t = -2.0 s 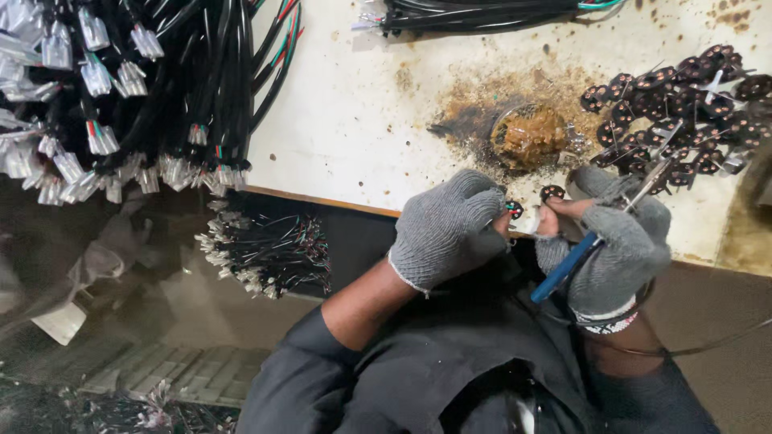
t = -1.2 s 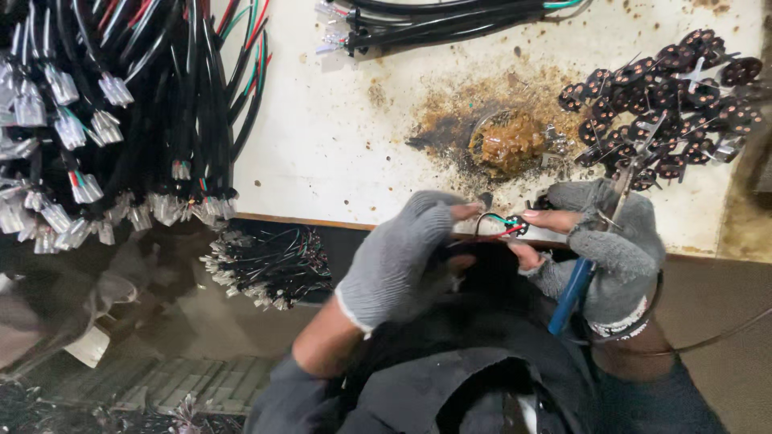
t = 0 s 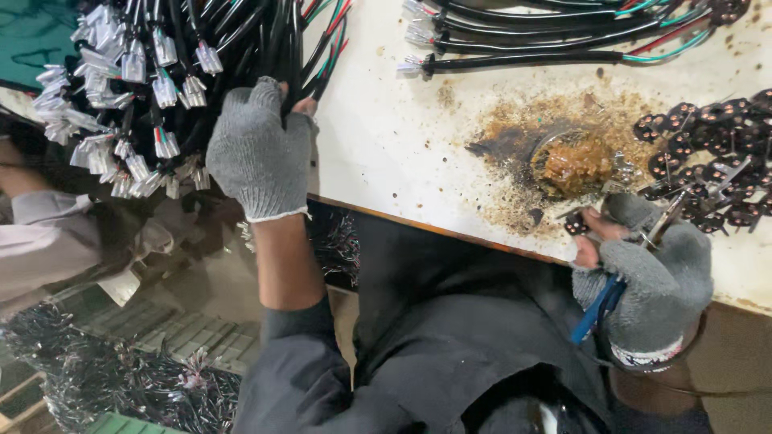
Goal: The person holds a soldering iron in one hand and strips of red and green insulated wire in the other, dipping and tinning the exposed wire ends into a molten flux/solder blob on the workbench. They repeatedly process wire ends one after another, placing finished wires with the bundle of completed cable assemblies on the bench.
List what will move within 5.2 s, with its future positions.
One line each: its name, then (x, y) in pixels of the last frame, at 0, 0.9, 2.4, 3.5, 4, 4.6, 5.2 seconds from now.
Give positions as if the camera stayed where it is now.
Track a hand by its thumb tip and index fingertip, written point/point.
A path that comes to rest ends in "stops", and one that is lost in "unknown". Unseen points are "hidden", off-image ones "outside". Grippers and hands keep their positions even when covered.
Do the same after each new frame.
blue-handled soldering iron: (627, 271) (718, 372) (662, 340) (659, 312) (671, 287) (652, 260) (632, 304)
black cable with red and green wires: (289, 84) (526, 325) (505, 295) (508, 286) (471, 206) (493, 176) (499, 264)
small black disc with copper contacts: (577, 223) (568, 243) (568, 243) (568, 243) (568, 243) (571, 227) (551, 251)
left hand: (304, 111)/(279, 94) (494, 338)/(492, 324) (548, 319)/(544, 301) (550, 303)/(538, 298) (519, 213)/(503, 210) (539, 177)/(522, 176) (538, 275)/(531, 264)
right hand: (582, 229)/(590, 225) (607, 315)/(616, 306) (572, 328)/(571, 303) (568, 304)/(575, 297) (596, 262)/(671, 269) (582, 239)/(603, 226) (575, 288)/(595, 268)

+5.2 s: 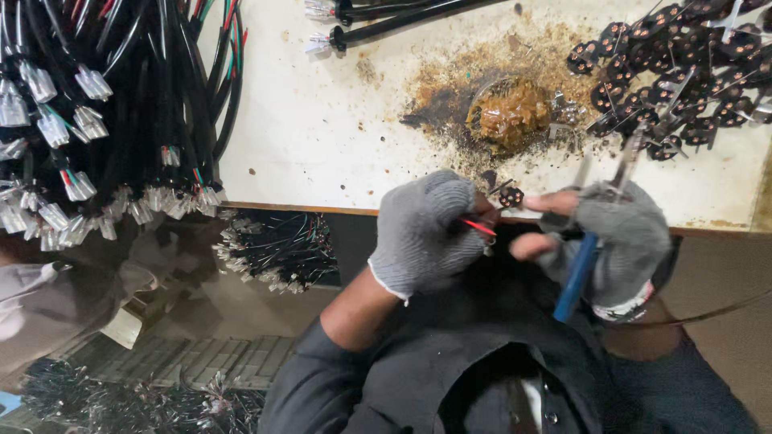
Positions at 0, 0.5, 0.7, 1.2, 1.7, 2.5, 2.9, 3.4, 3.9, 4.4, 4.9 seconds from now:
blue-handled soldering iron: (594, 231) (584, 268) (583, 279) (568, 276) (570, 276) (574, 282) (597, 271) (606, 211) (611, 217) (615, 251) (617, 224)
black cable with red and green wires: (452, 221) (467, 215) (468, 214) (467, 209) (465, 212) (470, 216) (471, 216) (470, 212) (473, 214) (472, 224) (472, 223)
small black disc with copper contacts: (510, 197) (510, 197) (510, 197) (510, 197) (510, 197) (510, 197) (510, 197) (510, 197) (510, 197) (496, 168) (502, 174)
left hand: (495, 223)/(484, 213) (498, 229)/(492, 196) (498, 227)/(488, 197) (499, 222)/(490, 191) (502, 224)/(488, 197) (503, 224)/(495, 200) (502, 227)/(499, 203) (506, 218)/(497, 198) (502, 220)/(491, 200) (489, 221)/(492, 212) (498, 228)/(496, 216)
right hand: (534, 228)/(551, 203) (549, 273)/(568, 248) (564, 264)/(557, 247) (539, 276)/(541, 254) (548, 267)/(549, 253) (551, 268)/(545, 256) (555, 257)/(566, 239) (533, 206)/(551, 192) (539, 215)/(532, 205) (530, 255)/(531, 232) (537, 242)/(540, 224)

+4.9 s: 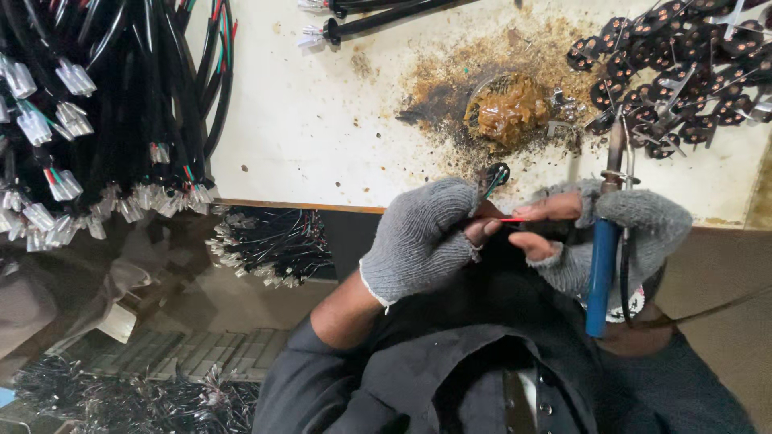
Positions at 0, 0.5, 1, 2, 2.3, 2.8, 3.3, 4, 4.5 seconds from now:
blue-handled soldering iron: (608, 223) (607, 223) (620, 220) (613, 221) (596, 252) (544, 232) (557, 210) (552, 267) (544, 264)
black cable with red and green wires: (467, 222) (469, 227) (411, 143) (416, 151) (442, 246) (461, 233) (459, 206) (461, 201) (459, 196)
small black disc with copper contacts: (497, 174) (499, 174) (438, 78) (440, 86) (500, 213) (492, 209) (488, 184) stops
left hand: (492, 229)/(490, 217) (497, 241)/(489, 227) (460, 156)/(443, 159) (466, 156)/(444, 161) (479, 280)/(463, 268) (484, 247)/(474, 234) (484, 210)/(471, 192) (485, 194)/(473, 189) (482, 197)/(471, 186)
right hand: (530, 240)/(533, 222) (526, 236)/(556, 213) (533, 214)/(544, 205) (537, 219)/(541, 198) (518, 245)/(528, 208) (507, 220)/(501, 213) (502, 191)/(502, 168) (518, 265)/(527, 241) (535, 256)/(525, 237)

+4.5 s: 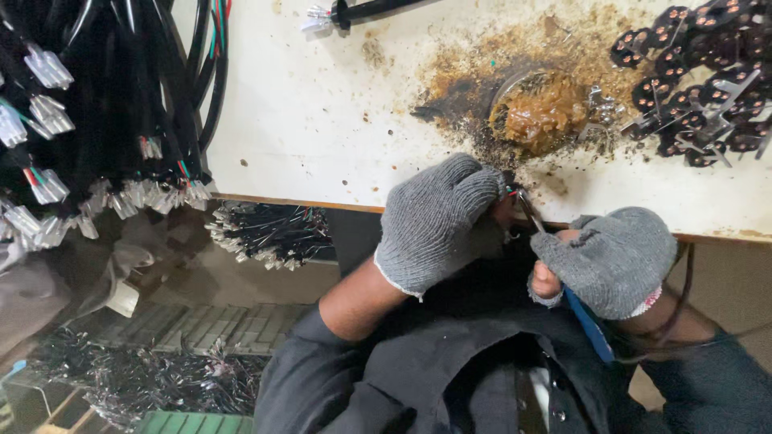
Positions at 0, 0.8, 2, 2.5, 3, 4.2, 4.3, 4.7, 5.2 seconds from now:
blue-handled soldering iron: (562, 275) (575, 278) (671, 270) (764, 182) (694, 244) (624, 248) (627, 248) (624, 230) (612, 216)
black cable with red and green wires: (480, 209) (482, 211) (489, 200) (495, 201) (498, 205) (480, 242) (507, 224) (524, 97) outside
small black disc with copper contacts: (513, 193) (517, 194) (516, 187) (522, 186) (525, 187) (571, 187) (616, 132) (663, 6) outside
small black disc with copper contacts: hidden hidden hidden hidden (610, 189) (577, 181) (574, 180) (570, 184) (563, 175)
left hand: (505, 210)/(494, 199) (504, 233)/(494, 203) (510, 208)/(497, 210) (506, 206)/(494, 215) (507, 205)/(496, 211) (459, 282)/(470, 263) (473, 265)/(494, 241) (560, 317)/(567, 311) (175, 83)/(139, 70)
right hand: (553, 265)/(544, 246) (553, 261)/(548, 245) (634, 267)/(645, 230) (699, 146)/outside (633, 196)/(646, 194) (560, 216)/(582, 234) (564, 219)/(585, 228) (583, 213)/(588, 217) (558, 181)/(575, 193)

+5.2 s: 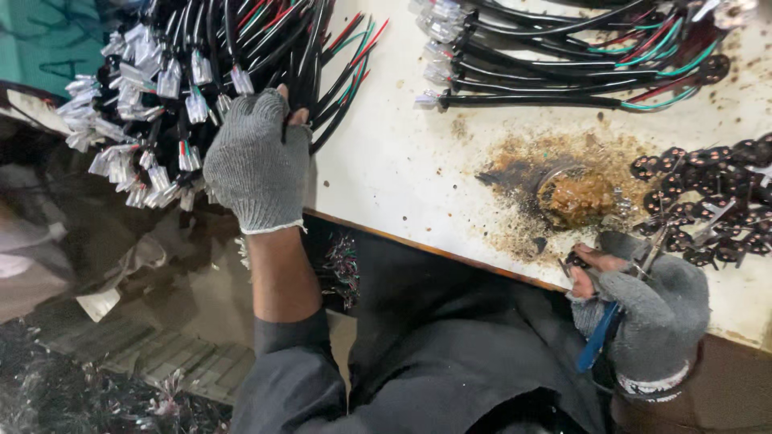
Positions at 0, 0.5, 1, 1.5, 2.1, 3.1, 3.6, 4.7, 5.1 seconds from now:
blue-handled soldering iron: (621, 293) (698, 345) (633, 383) (640, 398) (608, 388) (646, 363) (673, 321) (616, 318) (634, 329)
black cable with red and green wires: (302, 84) (503, 299) (512, 349) (513, 359) (502, 328) (503, 328) (480, 230) (476, 278) (514, 290)
small black disc with copper contacts: (577, 262) (569, 274) (569, 274) (569, 274) (569, 274) (569, 274) (569, 274) (558, 281) (558, 279)
left hand: (302, 117)/(284, 103) (438, 307)/(432, 298) (533, 373)/(527, 344) (531, 364)/(520, 362) (514, 359)/(523, 328) (542, 350)/(529, 335) (528, 233)/(503, 225) (519, 286)/(504, 274) (538, 308)/(538, 289)
right hand: (578, 257)/(592, 269) (638, 311)/(628, 299) (555, 358)/(564, 353) (553, 368)/(555, 355) (560, 369)/(574, 374) (556, 353)/(568, 342) (591, 290)/(651, 293) (561, 288)/(580, 287) (564, 317)/(588, 297)

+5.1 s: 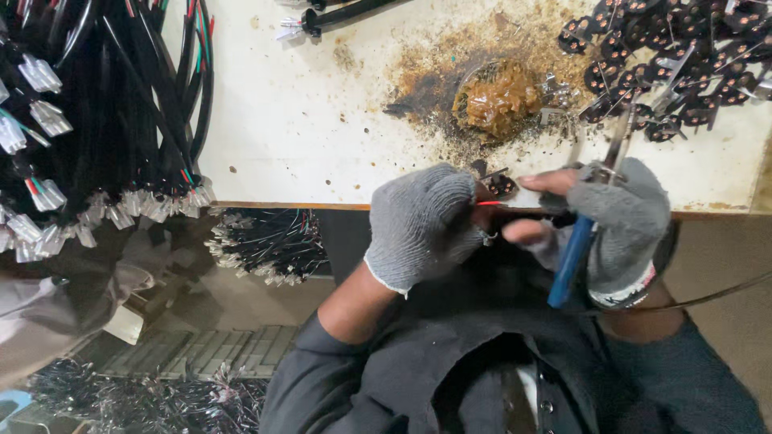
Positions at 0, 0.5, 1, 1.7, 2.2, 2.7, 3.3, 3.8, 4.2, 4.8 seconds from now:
blue-handled soldering iron: (589, 211) (573, 265) (558, 262) (574, 263) (566, 266) (566, 265) (565, 258) (614, 202) (609, 185) (611, 214)
black cable with red and green wires: (456, 207) (466, 202) (463, 197) (464, 198) (465, 198) (466, 198) (467, 195) (468, 196) (468, 195) (466, 213)
left hand: (486, 219)/(479, 198) (489, 197)/(474, 197) (487, 198)/(474, 190) (493, 202)/(485, 184) (494, 199)/(481, 188) (495, 206)/(481, 187) (494, 197)/(477, 191) (494, 198)/(479, 191) (494, 193)/(484, 183) (492, 211)/(484, 204)
right hand: (515, 220)/(536, 191) (545, 251)/(547, 237) (542, 255)/(547, 254) (543, 254)/(542, 233) (537, 239)/(550, 259) (541, 258)/(547, 244) (530, 247)/(534, 228) (592, 211)/(598, 163) (532, 192)/(546, 174) (530, 222)/(532, 206)

